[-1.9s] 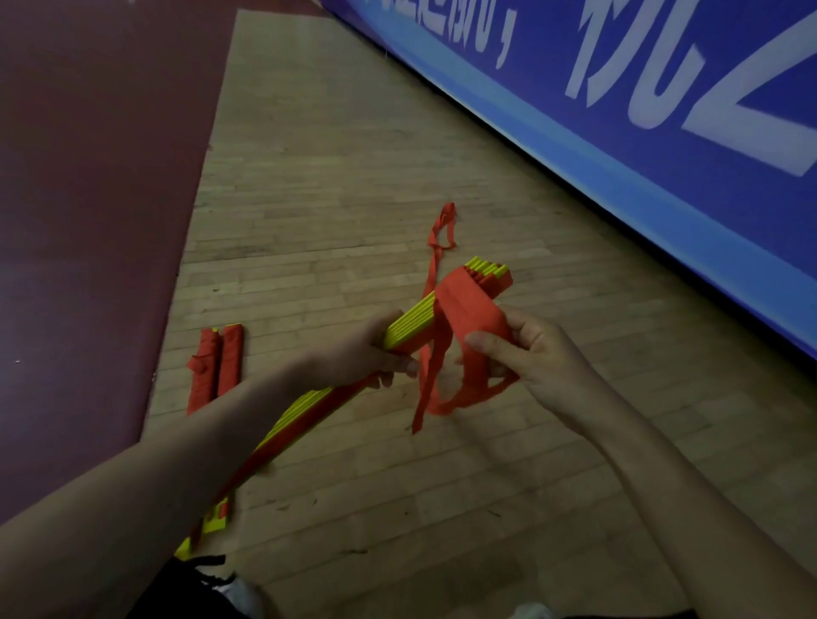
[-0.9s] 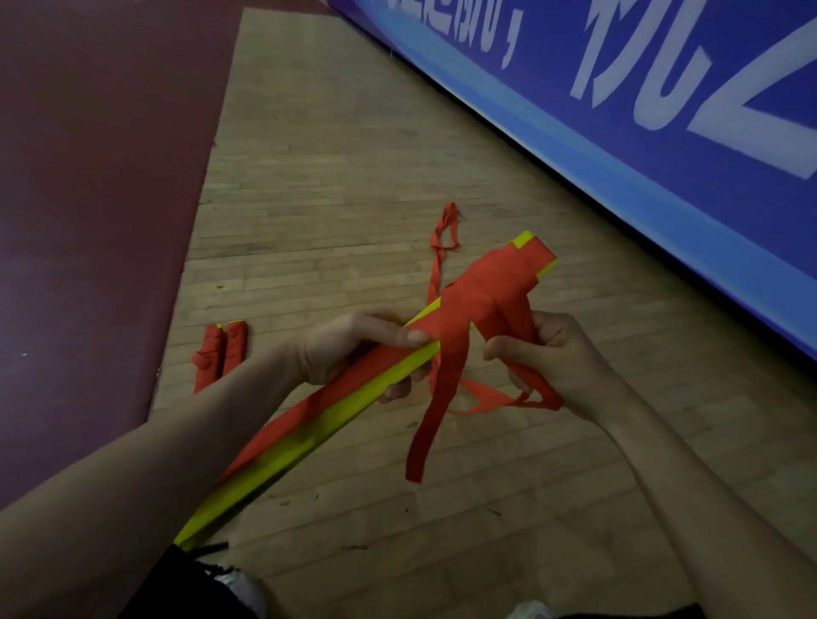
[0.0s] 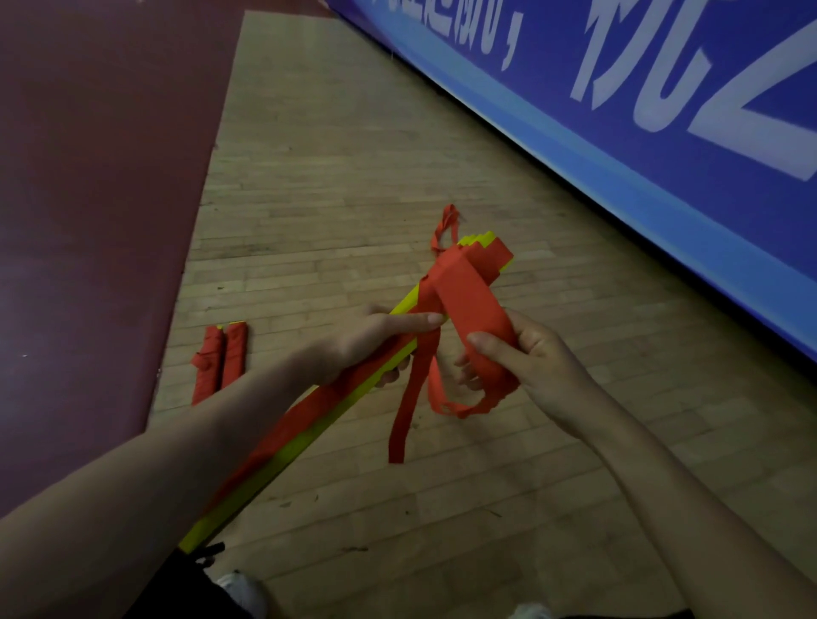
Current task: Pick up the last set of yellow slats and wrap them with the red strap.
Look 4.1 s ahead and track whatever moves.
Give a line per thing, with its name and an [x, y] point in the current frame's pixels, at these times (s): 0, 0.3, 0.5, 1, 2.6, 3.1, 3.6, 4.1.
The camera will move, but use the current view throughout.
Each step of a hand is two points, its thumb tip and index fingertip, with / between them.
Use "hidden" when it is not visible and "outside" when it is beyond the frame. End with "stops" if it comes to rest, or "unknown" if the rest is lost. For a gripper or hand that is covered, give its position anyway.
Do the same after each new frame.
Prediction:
bundle of yellow slats: [360, 376] [366, 377] [375, 394] [384, 391] [408, 374] [406, 369] [396, 374] [401, 376]
long red strap: [485, 325] [492, 326] [496, 334] [501, 313] [507, 317] [518, 309] [512, 327] [511, 314]
left hand: [443, 317]/[421, 347] [443, 325]/[424, 364] [454, 353]/[428, 386] [470, 362]/[468, 332] [452, 341]/[462, 343] [469, 338]/[473, 317] [459, 337]/[463, 336] [459, 327]/[461, 354]
right hand: [470, 334]/[460, 323] [477, 336]/[475, 335] [475, 347]/[457, 298] [486, 310]/[484, 306] [488, 308]/[484, 307] [496, 286]/[496, 300] [486, 338]/[484, 340] [482, 334]/[474, 304]

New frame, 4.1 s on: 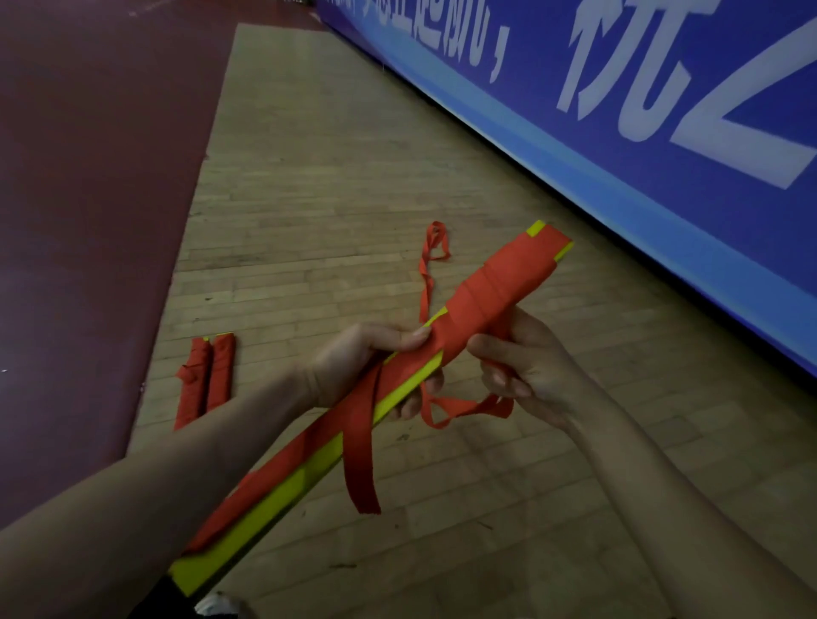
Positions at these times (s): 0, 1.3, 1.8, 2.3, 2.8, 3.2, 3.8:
bundle of yellow slats: [380, 389] [371, 371] [381, 366] [400, 370] [393, 362] [383, 368] [393, 371]
long red strap: [492, 325] [488, 322] [499, 314] [500, 314] [489, 318] [475, 325] [487, 313]
left hand: [438, 340]/[442, 366] [422, 345]/[431, 326] [420, 330]/[436, 345] [416, 320]/[443, 364] [441, 351]/[450, 290] [426, 347]/[444, 294] [435, 328]/[447, 337]
right hand: [462, 346]/[455, 315] [480, 334]/[469, 339] [469, 323]/[475, 321] [469, 323]/[474, 318] [458, 310]/[470, 320] [459, 319]/[455, 334] [469, 312]/[467, 326]

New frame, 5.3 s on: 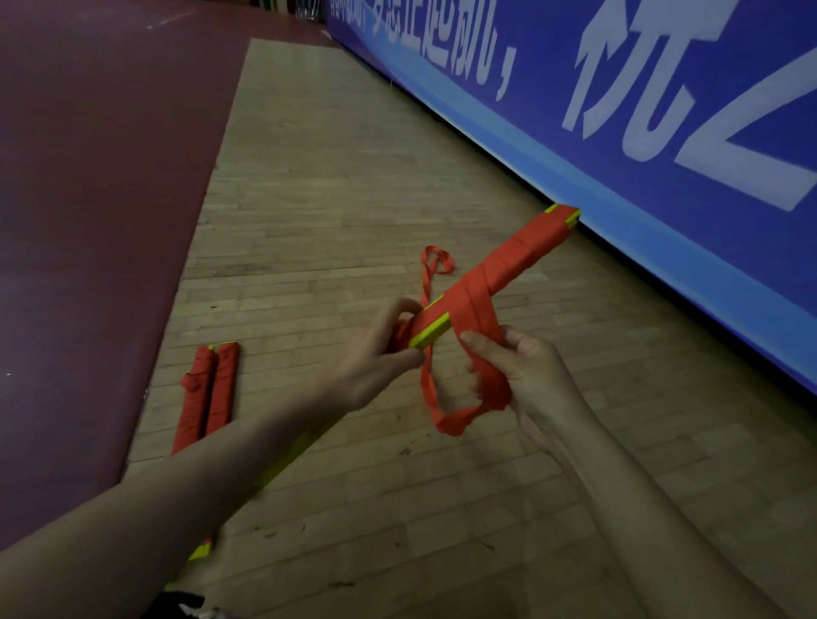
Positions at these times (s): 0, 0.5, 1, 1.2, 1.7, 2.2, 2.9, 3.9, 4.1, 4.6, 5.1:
bundle of yellow slats: [402, 345] [401, 354] [398, 350] [394, 354] [415, 372] [401, 361] [429, 377] [418, 352] [416, 350] [410, 361] [424, 358]
long red strap: [483, 332] [491, 318] [491, 319] [489, 315] [489, 327] [481, 340] [503, 329] [487, 344] [488, 341] [490, 329] [502, 324]
left hand: [425, 353]/[429, 316] [421, 360]/[436, 336] [421, 357]/[429, 320] [416, 356]/[440, 325] [456, 384]/[445, 362] [422, 365]/[432, 304] [449, 377]/[470, 355] [412, 372]/[436, 294] [416, 375]/[431, 296] [427, 378]/[439, 316] [433, 394]/[456, 346]
right hand: [462, 336]/[461, 339] [481, 316]/[491, 327] [486, 309]/[492, 327] [481, 316]/[488, 320] [480, 315]/[488, 344] [470, 348]/[459, 365] [490, 331]/[488, 330] [475, 351]/[466, 359] [470, 350]/[471, 354] [462, 335]/[474, 342] [481, 332]/[479, 323]

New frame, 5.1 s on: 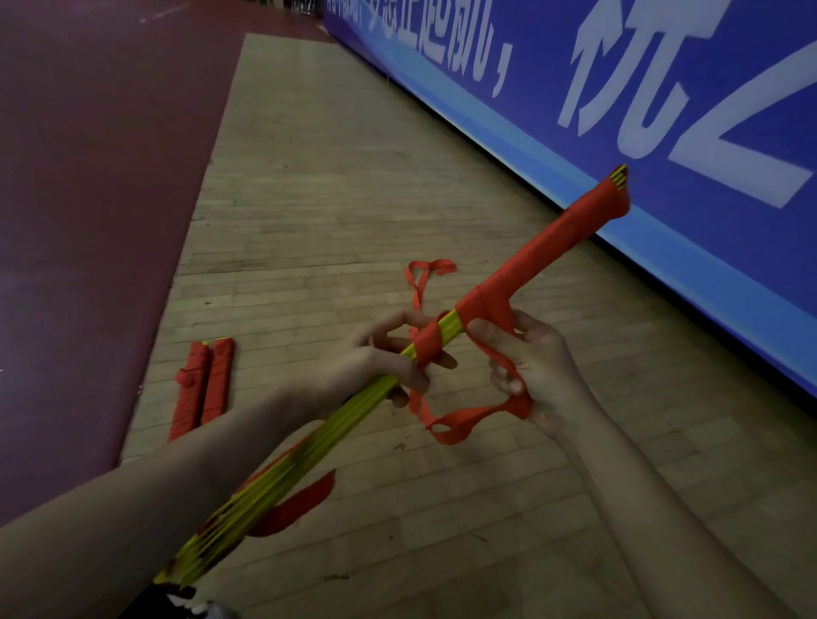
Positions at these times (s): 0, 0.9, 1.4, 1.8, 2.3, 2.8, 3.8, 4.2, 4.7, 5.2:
bundle of yellow slats: [415, 351] [407, 345] [407, 321] [412, 320] [435, 357] [438, 348] [447, 358] [461, 349] [444, 321] [457, 314]
long red strap: [492, 316] [470, 335] [476, 313] [472, 315] [486, 330] [489, 335] [494, 331] [495, 330] [484, 329] [496, 314]
left hand: [423, 386]/[447, 339] [426, 363]/[414, 303] [427, 337]/[412, 309] [421, 343]/[408, 324] [449, 346]/[459, 374] [425, 388]/[434, 321] [442, 370]/[462, 381] [450, 402]/[444, 298] [423, 368]/[438, 290] [434, 373]/[431, 328]
right hand: [471, 324]/[470, 317] [458, 321]/[456, 341] [459, 310]/[456, 315] [461, 317]/[456, 328] [475, 313]/[473, 328] [474, 315]/[480, 336] [475, 327]/[475, 348] [481, 304]/[495, 332] [472, 333]/[460, 347] [475, 319]/[469, 324]

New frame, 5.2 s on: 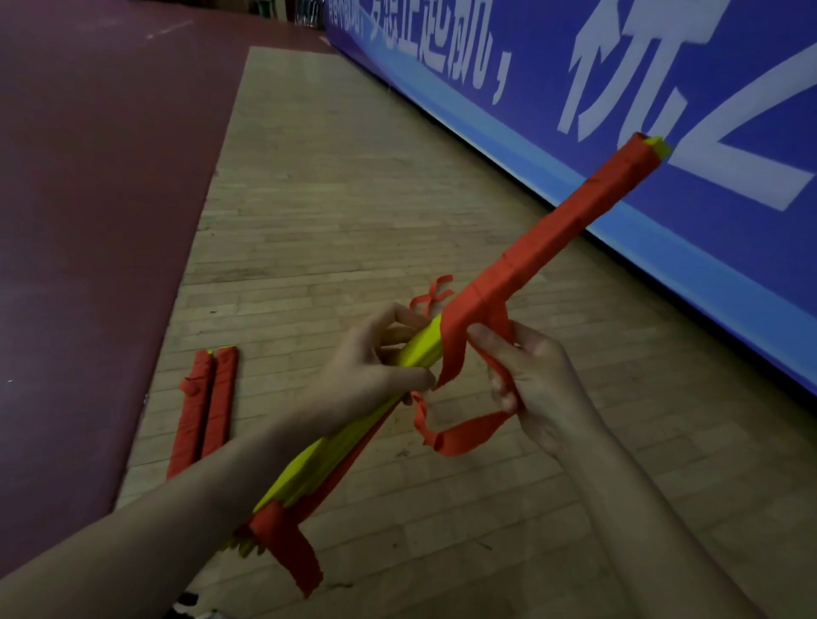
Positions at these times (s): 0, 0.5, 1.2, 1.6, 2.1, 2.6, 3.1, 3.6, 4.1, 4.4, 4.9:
bundle of yellow slats: [453, 323] [472, 336] [454, 327] [451, 318] [470, 334] [493, 332] [454, 317] [445, 306] [490, 302] [501, 307] [508, 312]
long red strap: [492, 323] [491, 330] [483, 338] [481, 327] [500, 332] [510, 330] [468, 336] [472, 328] [493, 328] [495, 327] [500, 331]
left hand: [432, 380]/[428, 337] [450, 402]/[459, 371] [425, 383]/[442, 309] [434, 372]/[439, 300] [441, 380]/[468, 345] [447, 399]/[439, 326] [421, 374]/[425, 308] [432, 363]/[425, 300] [437, 376]/[460, 341] [458, 361]/[464, 379] [441, 399]/[443, 331]
right hand: [470, 328]/[465, 332] [476, 318]/[475, 323] [477, 332]/[463, 354] [469, 331]/[468, 345] [473, 338]/[469, 331] [480, 320]/[490, 331] [460, 344]/[445, 359] [454, 339]/[457, 338] [473, 335]/[468, 304] [476, 324]/[481, 316] [481, 312]/[488, 325]

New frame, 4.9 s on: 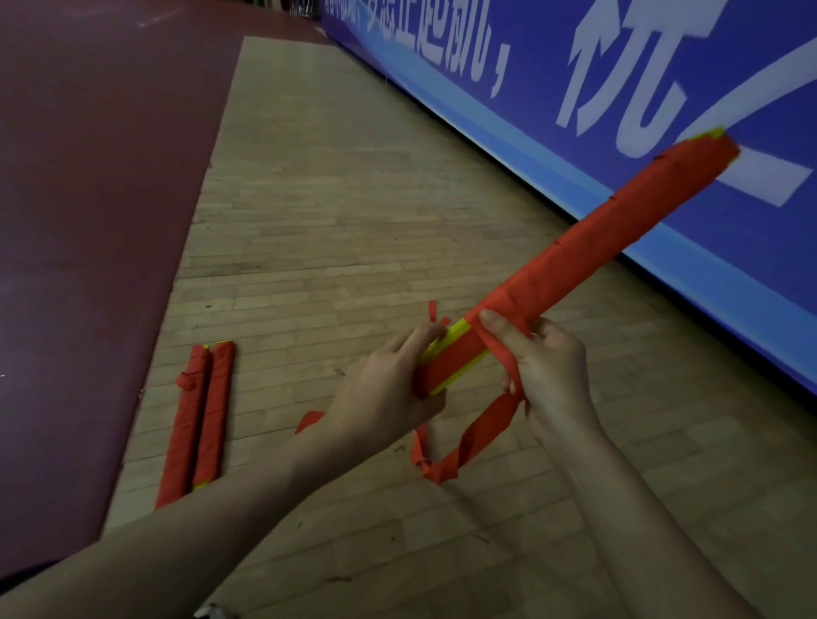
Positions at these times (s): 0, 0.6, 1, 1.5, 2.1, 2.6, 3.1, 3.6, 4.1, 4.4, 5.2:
bundle of yellow slats: [511, 306] [476, 277] [505, 268] [517, 286] [522, 298] [502, 276] [537, 255] [549, 275] [520, 281] [493, 249] [506, 245]
long red strap: [503, 325] [477, 320] [487, 313] [499, 318] [507, 326] [485, 324] [502, 317] [511, 323] [491, 334] [475, 328] [513, 303]
left hand: [442, 394]/[445, 325] [426, 362]/[423, 301] [439, 378]/[461, 335] [470, 388]/[465, 371] [440, 378]/[431, 326] [430, 363]/[417, 314] [442, 381]/[463, 358] [477, 391]/[461, 367] [438, 389]/[458, 306] [412, 356]/[430, 275] [400, 342]/[423, 271]
right hand: [483, 306]/[490, 319] [459, 332]/[465, 337] [476, 319]/[470, 307] [479, 310]/[479, 311] [489, 306]/[487, 326] [473, 342]/[471, 345] [482, 324]/[480, 296] [492, 307]/[496, 305] [480, 315]/[482, 316] [470, 328]/[464, 310] [530, 295]/[529, 296]

